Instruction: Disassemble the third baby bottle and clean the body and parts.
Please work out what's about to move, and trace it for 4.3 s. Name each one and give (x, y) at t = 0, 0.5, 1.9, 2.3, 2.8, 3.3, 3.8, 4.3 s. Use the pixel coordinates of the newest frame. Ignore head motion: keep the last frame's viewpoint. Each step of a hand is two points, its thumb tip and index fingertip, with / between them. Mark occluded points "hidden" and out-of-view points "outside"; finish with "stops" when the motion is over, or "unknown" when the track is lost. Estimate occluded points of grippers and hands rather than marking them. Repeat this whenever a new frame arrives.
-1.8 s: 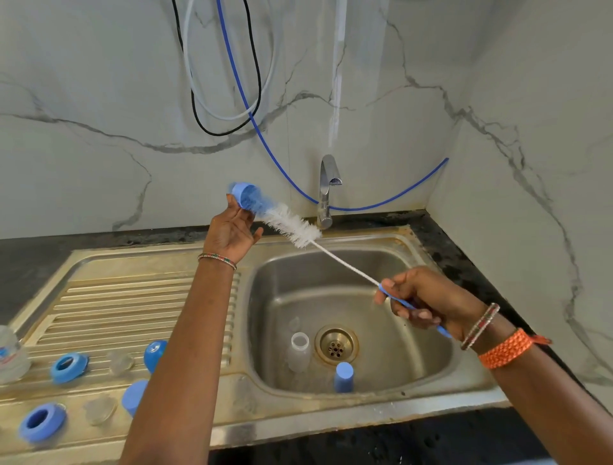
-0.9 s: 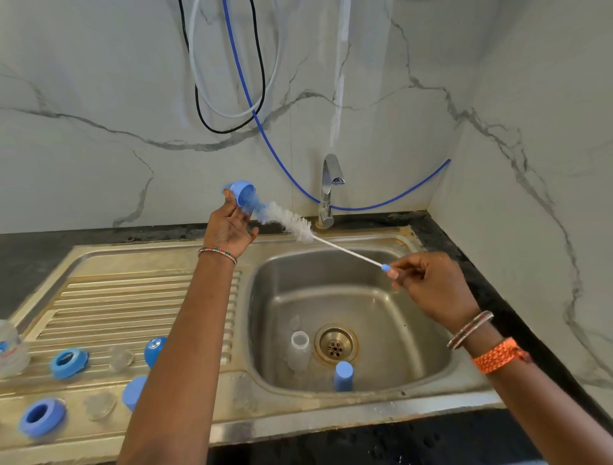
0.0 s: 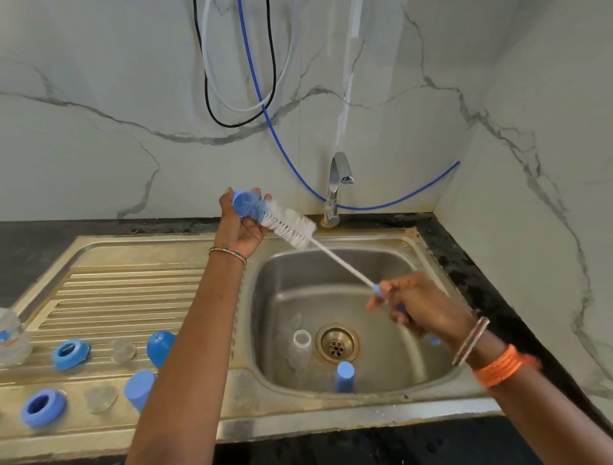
blue and white bottle brush: (314, 242) (314, 253) (336, 252) (339, 252) (355, 267) (377, 256) (367, 253) (341, 254)
small blue screw ring: (245, 203) (252, 203) (301, 291) (298, 308) stops
clear bottle nipple: (297, 320) (297, 320) (297, 320) (296, 299) (294, 269) (292, 233) (273, 216) (254, 200)
left hand: (236, 188)/(258, 193) (243, 189)/(268, 192) (305, 300)/(302, 290) (293, 316)/(302, 294) (295, 310)/(299, 308) (286, 228)/(290, 230) (266, 204)/(271, 217) (252, 191)/(255, 201)
right hand: (378, 284)/(371, 305) (379, 287)/(370, 310) (387, 277)/(394, 285) (386, 276)/(392, 284) (403, 294)/(409, 303) (451, 288)/(447, 281) (450, 281)/(443, 274) (406, 285)/(404, 281)

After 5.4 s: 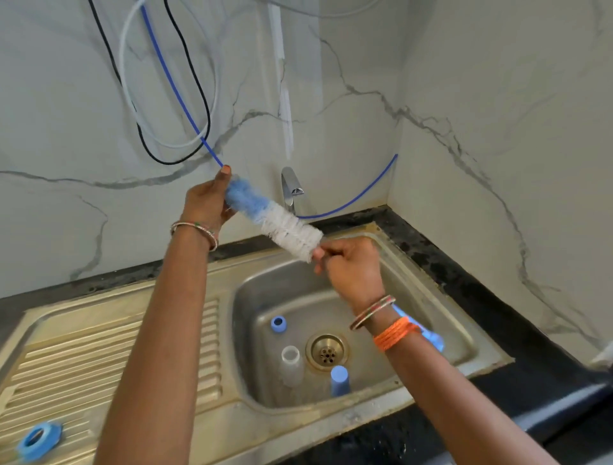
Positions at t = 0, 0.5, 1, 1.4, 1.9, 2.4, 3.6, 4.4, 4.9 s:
blue and white bottle brush: (311, 249) (281, 233) (259, 275) (267, 270) (275, 257) (274, 248) (266, 271) (297, 285) (293, 255)
clear bottle nipple: hidden hidden (166, 191) (171, 200) hidden hidden hidden (174, 248) (211, 270)
left hand: (230, 169)/(238, 183) (174, 170)/(189, 182) (159, 187)/(182, 179) (175, 189)/(191, 189) (183, 209)/(207, 213) (172, 221)/(185, 218) (162, 229)/(179, 229) (167, 237)/(175, 237) (277, 328)/(279, 327)
right hand: (321, 250)/(310, 255) (334, 258)/(342, 271) (313, 311)/(315, 326) (337, 305)/(346, 318) (349, 278)/(343, 280) (345, 270)/(350, 273) (332, 300)/(328, 308) (367, 323)/(376, 340) (345, 281)/(342, 293)

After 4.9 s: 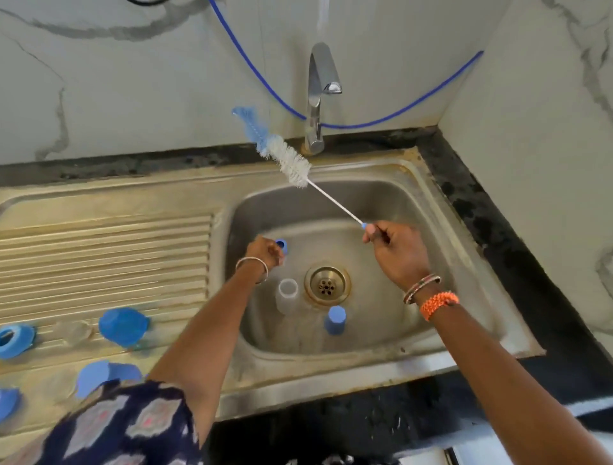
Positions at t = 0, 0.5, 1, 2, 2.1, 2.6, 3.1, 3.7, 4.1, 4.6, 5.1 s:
blue and white bottle brush: (310, 182) (312, 186) (347, 211) (350, 181) (341, 178) (327, 193) (320, 196) (290, 226) (289, 223) (294, 223) (301, 226)
clear bottle nipple: (188, 224) (233, 269) (267, 302) stops
small blue bottle cap: (335, 319) (335, 319) (342, 318) (205, 130) (220, 141) (209, 146) (211, 150) (196, 154) (192, 146) (194, 130) (200, 155)
left hand: (277, 257)/(280, 257) (293, 258)/(293, 248) (337, 319)/(344, 305) (192, 108)/(199, 135) (216, 110)/(213, 131) (206, 115)/(210, 126) (206, 118)/(209, 131) (187, 125)/(194, 146) (177, 118)/(185, 141) (176, 96)/(207, 109) (190, 129)/(185, 142)
right hand: (370, 227)/(363, 240) (372, 223)/(368, 236) (412, 253)/(406, 263) (453, 236)/(441, 217) (453, 230)/(442, 214) (416, 242)/(408, 236) (404, 241)/(396, 241) (373, 271)/(368, 305) (372, 261)/(376, 292) (371, 276)/(368, 304) (375, 264)/(376, 282)

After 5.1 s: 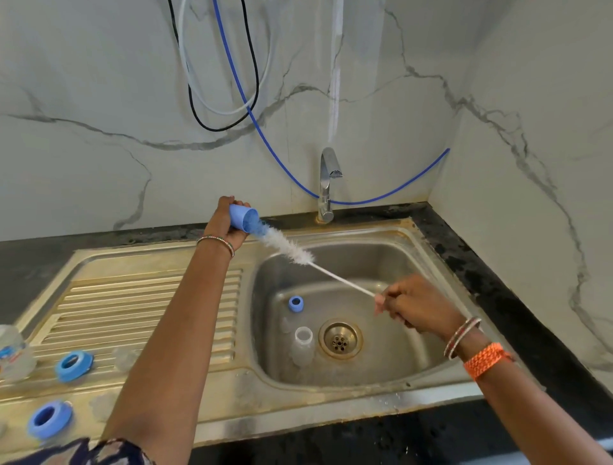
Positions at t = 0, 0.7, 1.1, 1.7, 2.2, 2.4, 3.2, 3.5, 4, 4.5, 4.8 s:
blue and white bottle brush: (314, 266) (309, 257) (314, 255) (307, 258) (307, 262) (316, 249) (309, 263) (314, 257) (325, 268) (337, 280) (393, 307)
small blue bottle cap: (243, 218) (239, 208) (248, 209) (241, 209) (238, 205) (234, 219) (233, 220) (239, 231) (250, 254) (250, 248) (303, 280)
left hand: (238, 201)/(234, 209) (236, 187)/(242, 196) (243, 190)/(252, 199) (231, 189)/(253, 189) (229, 190)/(252, 192) (224, 194)/(245, 207) (225, 199)/(234, 212) (226, 209)/(243, 212) (244, 233)/(260, 242) (243, 231)/(267, 240) (311, 262)/(312, 276)
right hand: (373, 295)/(374, 310) (367, 293)/(370, 303) (372, 287)/(372, 316) (361, 297)/(362, 326) (361, 297)/(359, 322) (387, 284)/(391, 284) (373, 297)/(361, 312) (382, 283)/(372, 282) (391, 283)/(377, 276) (410, 302)/(397, 310) (474, 322)/(461, 324)

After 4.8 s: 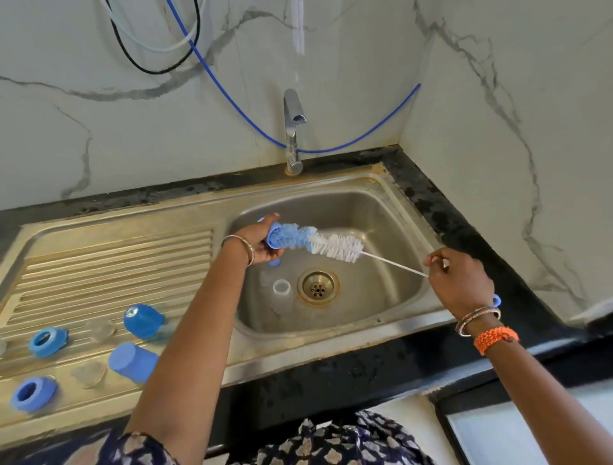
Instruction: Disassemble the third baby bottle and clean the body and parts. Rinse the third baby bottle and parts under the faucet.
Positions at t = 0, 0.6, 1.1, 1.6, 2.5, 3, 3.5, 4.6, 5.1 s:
blue and white bottle brush: (364, 253) (420, 226) (414, 217) (428, 208) (446, 212) stops
small blue bottle cap: (274, 236) (302, 288) (321, 322) stops
small clear baby bottle: (282, 295) (282, 295) (282, 295) (282, 295) (282, 294) (282, 293) (289, 238) (296, 208) (296, 212)
left hand: (281, 217)/(283, 231) (329, 299)/(317, 296) (334, 305)/(324, 290) (369, 245)/(358, 249) (307, 257)/(312, 257) (250, 290)/(256, 280) (277, 225)/(281, 233) (285, 197)/(291, 205) (287, 197)/(298, 203)
right hand: (437, 260)/(426, 263) (471, 259)/(457, 258) (460, 251)/(448, 251) (467, 248)/(461, 237) (434, 242)/(433, 229) (285, 297)/(281, 287) (299, 219)/(298, 225) (293, 164)/(292, 174) (288, 173)/(294, 192)

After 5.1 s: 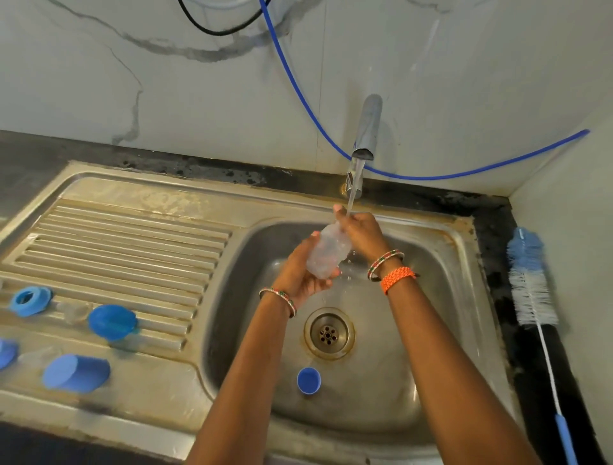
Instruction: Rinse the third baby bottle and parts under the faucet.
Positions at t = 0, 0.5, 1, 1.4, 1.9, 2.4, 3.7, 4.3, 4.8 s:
small clear baby bottle: (329, 251) (330, 243) (328, 238) (328, 240) (328, 234) (339, 234) (336, 205) (336, 205) (348, 209)
left hand: (319, 237)/(332, 246) (323, 231)/(332, 242) (327, 229)/(320, 240) (314, 232)/(333, 243) (315, 243)/(344, 256) (322, 229)/(351, 252) (347, 190)/(341, 212) (316, 197)/(343, 210) (324, 198)/(349, 208)
right hand: (335, 204)/(333, 229) (341, 202)/(343, 225) (343, 199)/(339, 224) (332, 197)/(335, 217) (314, 207)/(327, 202) (330, 204)/(324, 203) (341, 183)/(331, 194) (329, 196)/(332, 197) (333, 195)/(339, 201)

